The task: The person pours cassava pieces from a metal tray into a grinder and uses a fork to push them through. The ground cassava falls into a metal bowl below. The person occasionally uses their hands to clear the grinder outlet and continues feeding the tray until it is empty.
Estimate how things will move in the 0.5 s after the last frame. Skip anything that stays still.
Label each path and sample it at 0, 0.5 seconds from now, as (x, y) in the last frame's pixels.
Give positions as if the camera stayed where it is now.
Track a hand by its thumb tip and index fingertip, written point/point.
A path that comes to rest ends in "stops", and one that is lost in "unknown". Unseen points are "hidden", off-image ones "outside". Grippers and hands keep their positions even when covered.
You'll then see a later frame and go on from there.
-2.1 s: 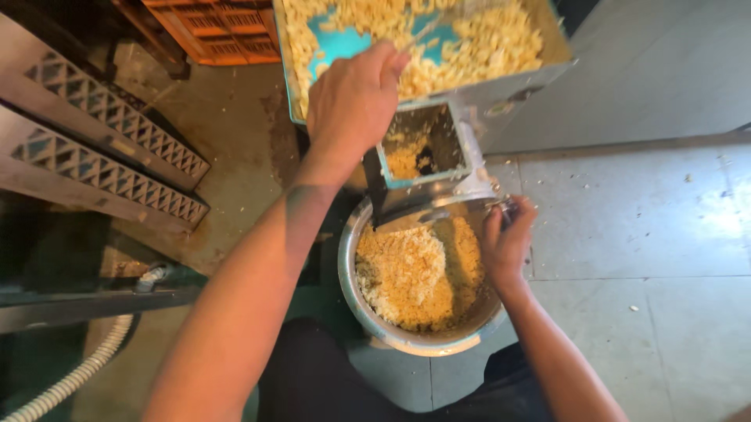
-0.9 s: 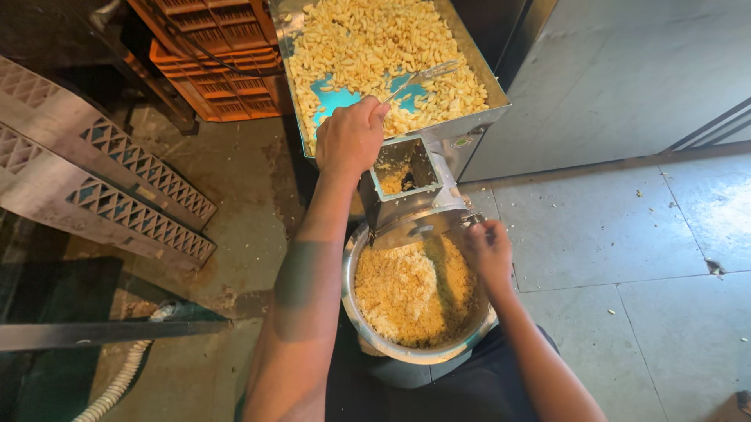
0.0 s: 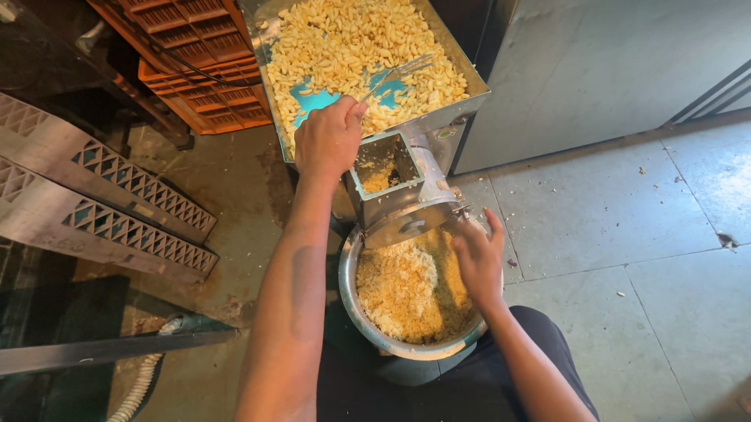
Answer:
right hand: (459, 240)/(463, 226) (484, 218)/(486, 211)

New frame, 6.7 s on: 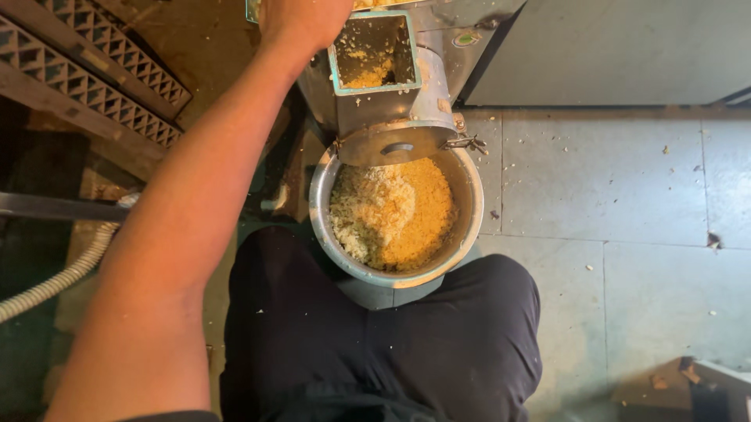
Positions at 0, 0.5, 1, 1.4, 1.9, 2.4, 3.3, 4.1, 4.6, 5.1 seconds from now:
metal fork: hidden hidden hidden outside hidden hidden outside (464, 146) (429, 249) (364, 275)
round hinged metal grinder cover: (395, 145) (395, 145) (395, 145) (395, 145) (395, 145) (395, 145) (367, 192) (371, 230) (344, 207) (339, 202)

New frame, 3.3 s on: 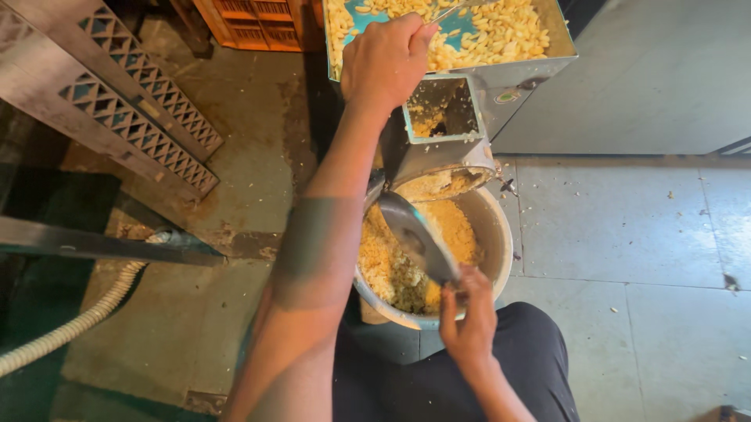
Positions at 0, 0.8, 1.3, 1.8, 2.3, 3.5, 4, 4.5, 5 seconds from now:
metal fork: (444, 15) (526, 204) (476, 296) (409, 319) (406, 298) (402, 254) (469, 264) (471, 231) (440, 210)
round hinged metal grinder cover: (418, 238) (433, 279) (409, 256) (400, 250) (398, 249) (396, 246) (396, 249) (396, 247) (394, 299)
left hand: (435, 20)/(418, 36) (493, 226)/(480, 220) (436, 212)/(424, 182) (418, 214)/(410, 180) (413, 215)/(410, 186) (410, 216)/(401, 178) (414, 217)/(413, 187) (418, 220)/(400, 186) (433, 213)/(416, 175)
right hand: (446, 288)/(461, 268) (502, 239)/(493, 215) (473, 299)/(464, 295) (410, 314)/(405, 316) (400, 301)/(397, 305) (403, 272)/(402, 277) (472, 287)/(463, 277) (477, 253)/(472, 235) (448, 226)/(445, 204)

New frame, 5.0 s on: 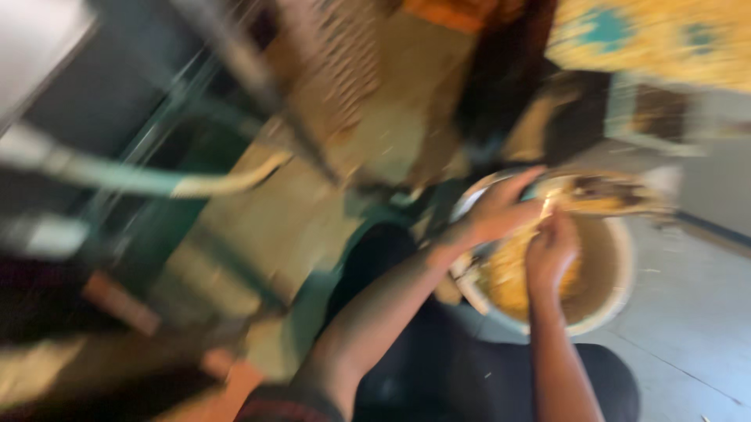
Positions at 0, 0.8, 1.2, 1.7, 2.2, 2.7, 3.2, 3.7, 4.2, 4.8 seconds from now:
metal fork: (547, 211) (551, 240) (552, 253) (634, 225) (553, 273) (534, 221) (577, 261) (552, 221) (574, 241) (581, 230)
round hinged metal grinder cover: (472, 267) (470, 240) (487, 227) (488, 226) (483, 229) (487, 231) stops
left hand: (543, 206)/(540, 168) (525, 201)/(525, 170) (521, 207)/(522, 178) stops
right hand: (549, 229)/(555, 207) (644, 236)/(637, 205) (541, 265)/(538, 253) (643, 260)/(640, 240) (549, 284)/(546, 271) (531, 237)/(542, 220) (576, 277)/(584, 263) (570, 230)/(569, 220) (581, 273)/(582, 256) (581, 253)/(588, 234)

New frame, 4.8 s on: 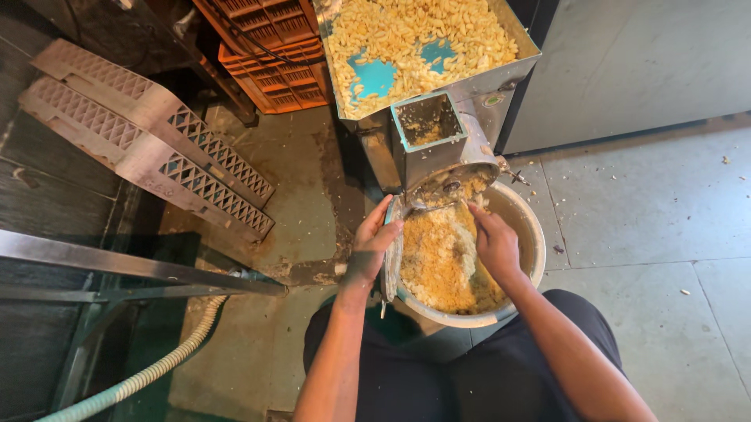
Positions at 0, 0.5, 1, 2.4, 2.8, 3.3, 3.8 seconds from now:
metal fork: (465, 203) (454, 201) (485, 180) (522, 248) (508, 255) (498, 272) hidden
round hinged metal grinder cover: (392, 250) (395, 243) (395, 247) (370, 260) (374, 255) stops
left hand: (398, 222)/(394, 196) (400, 220)/(396, 193) (400, 217)/(393, 191) (392, 232)/(392, 218) (388, 229)/(387, 226) (387, 230)/(388, 225) (388, 228)/(388, 218)
right hand: (478, 220)/(472, 203) (475, 215)/(464, 208) (508, 209)/(499, 184) (533, 268)/(513, 248) (533, 279)/(513, 257) (531, 280)/(510, 260) (538, 287)/(515, 265)

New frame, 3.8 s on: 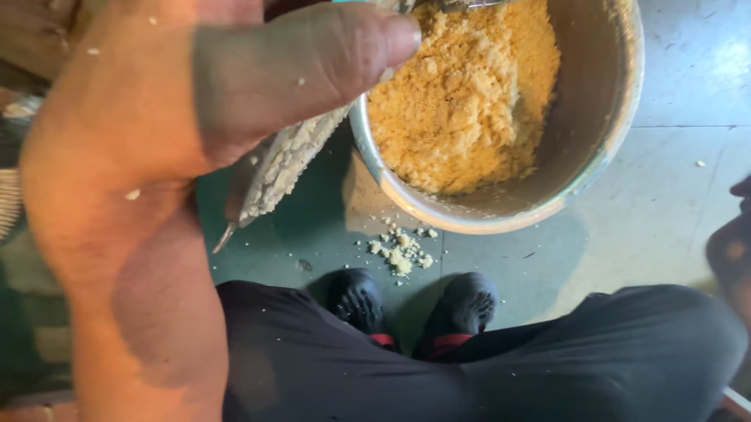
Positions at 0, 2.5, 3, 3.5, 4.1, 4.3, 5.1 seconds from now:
round hinged metal grinder cover: (307, 138) hidden hidden (177, 205) (261, 191) (288, 169) (293, 159)
right hand: (615, 228)/(589, 180) (379, 281)/(357, 268) (381, 279)/(371, 280) (489, 99)/(492, 99) outside outside unknown

